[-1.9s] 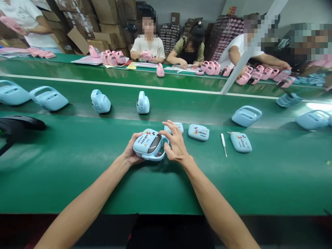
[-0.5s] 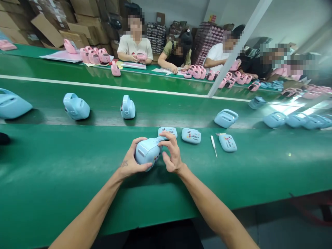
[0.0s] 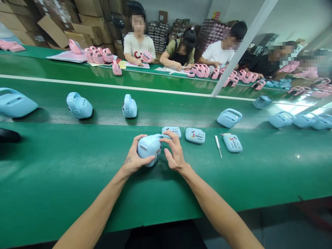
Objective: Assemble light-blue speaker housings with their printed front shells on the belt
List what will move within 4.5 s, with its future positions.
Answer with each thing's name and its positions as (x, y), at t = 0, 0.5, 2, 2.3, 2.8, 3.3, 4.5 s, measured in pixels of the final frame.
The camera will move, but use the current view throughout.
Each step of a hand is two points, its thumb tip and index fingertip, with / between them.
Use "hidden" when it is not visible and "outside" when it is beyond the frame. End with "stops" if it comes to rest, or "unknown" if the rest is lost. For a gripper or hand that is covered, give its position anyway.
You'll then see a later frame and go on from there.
light-blue speaker housing with printed front: (149, 149) (143, 144) (138, 147) (139, 146) (137, 148) (137, 148) (142, 149)
left hand: (155, 158)/(146, 138) (136, 137)/(141, 135) (141, 143)/(133, 136) (141, 144)/(133, 136) (140, 142)/(133, 137) (139, 143)/(132, 138) (144, 149)/(135, 136)
right hand: (165, 152)/(159, 141) (155, 159)/(146, 152) (144, 164)/(136, 136) (145, 163)/(136, 136) (142, 167)/(133, 137) (141, 169)/(134, 137) (145, 142)/(144, 135)

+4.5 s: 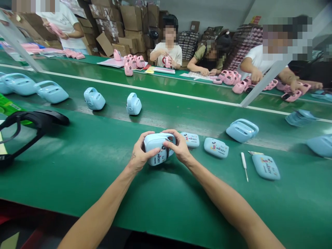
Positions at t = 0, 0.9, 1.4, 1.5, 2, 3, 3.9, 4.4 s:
light-blue speaker housing with printed front: (158, 148) (157, 133) (154, 144) stops
left hand: (160, 149)/(153, 134) (157, 144)/(145, 127) (159, 150)/(152, 136) (159, 149)/(153, 135) (161, 148)/(157, 137) stops
right hand: (162, 142)/(162, 135) (161, 146)/(164, 126) (159, 149)/(157, 131) (160, 147)/(157, 132) (163, 145)/(160, 133) (166, 143)/(163, 131) (168, 131)/(158, 132) (164, 124)/(154, 134)

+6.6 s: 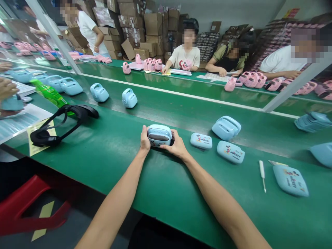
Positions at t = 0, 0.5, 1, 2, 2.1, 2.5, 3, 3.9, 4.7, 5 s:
light-blue speaker housing with printed front: (160, 136) (160, 138) (161, 135) (186, 107) stops
light-blue speaker housing with handle: (226, 129) (226, 129) (226, 129) (226, 129) (226, 129) (225, 117) (184, 134) (166, 133) (166, 137) (170, 137)
light-blue Mickey-printed front shell: (201, 140) (201, 140) (201, 140) (201, 140) (201, 140) (201, 140) (201, 140) (193, 127) (172, 136) (166, 136)
right hand: (159, 147)/(166, 132) (159, 149)/(164, 132) (161, 135)/(159, 130) (205, 111)/(205, 106) (210, 113)/(212, 110) (206, 111)/(207, 103) (189, 130)/(190, 118) (187, 131)/(193, 131) (168, 142)/(172, 125) (170, 149)/(170, 125)

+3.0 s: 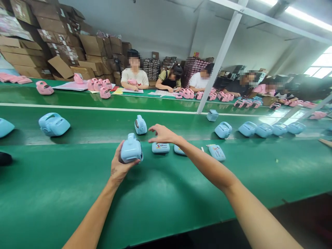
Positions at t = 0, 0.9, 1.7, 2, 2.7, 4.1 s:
light-blue speaker housing with handle: (131, 149) (117, 154) (117, 158) (122, 157) (123, 156) (117, 159)
light-blue Mickey-printed front shell: (161, 147) (149, 141) (131, 156) (125, 158) (127, 158) (131, 159)
left hand: (138, 160)/(125, 143) (122, 150)/(121, 148) (128, 153)/(126, 149) (122, 152)/(129, 149) (125, 152)/(129, 150) (132, 154)/(123, 149)
right hand: (147, 144)/(147, 134) (146, 146)/(152, 145) (129, 163)/(130, 145) (132, 169)/(128, 145) (131, 171)/(125, 148) (136, 173)/(126, 151)

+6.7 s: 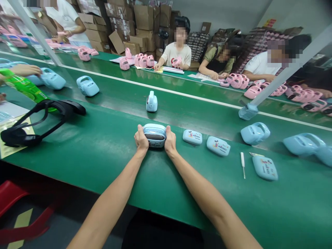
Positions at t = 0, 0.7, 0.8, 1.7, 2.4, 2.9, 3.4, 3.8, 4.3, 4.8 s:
light-blue speaker housing with handle: (155, 136) (153, 135) (150, 134) (161, 128) (166, 138) (167, 138) (168, 138) (168, 139) stops
light-blue Mickey-printed front shell: (155, 144) (154, 143) (151, 141) (164, 136) (168, 145) hidden hidden hidden hidden hidden
left hand: (139, 125)/(149, 132) (136, 125)/(146, 128) (134, 126)/(146, 127) (164, 133)/(153, 121) (170, 150)/(165, 128) (172, 147)/(170, 134) (175, 146)/(173, 137) (176, 146)/(173, 137) (175, 147)/(172, 139) (173, 149)/(172, 138)
right hand: (169, 126)/(160, 135) (168, 126)/(156, 129) (162, 132)/(156, 126) (172, 128)/(165, 121) (168, 149)/(165, 126) (171, 143)/(174, 128) (172, 143)/(175, 129) stops

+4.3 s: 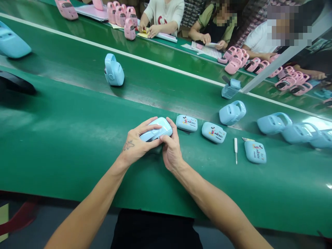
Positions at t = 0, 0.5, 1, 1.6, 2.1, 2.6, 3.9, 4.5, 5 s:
light-blue speaker housing with handle: (156, 131) (155, 131) (157, 135) (154, 133) (149, 138) (150, 141) (143, 149) (145, 150) hidden
light-blue Mickey-printed front shell: hidden hidden hidden hidden (149, 149) (151, 152) (152, 155) (156, 155) hidden
left hand: (165, 139)/(161, 129) (163, 142)/(161, 128) (162, 145)/(153, 125) (161, 146)/(147, 123) (151, 138)/(146, 125) (127, 129)/(145, 132) (148, 155)/(137, 132) (151, 154)/(145, 138) unknown
right hand: (160, 137)/(166, 119) (161, 136)/(163, 118) (163, 142)/(167, 122) (163, 136)/(165, 121) (168, 121)/(151, 128) (171, 126)/(152, 131) (213, 137)/(208, 134) (248, 142)/(241, 137) (238, 137)/(239, 134)

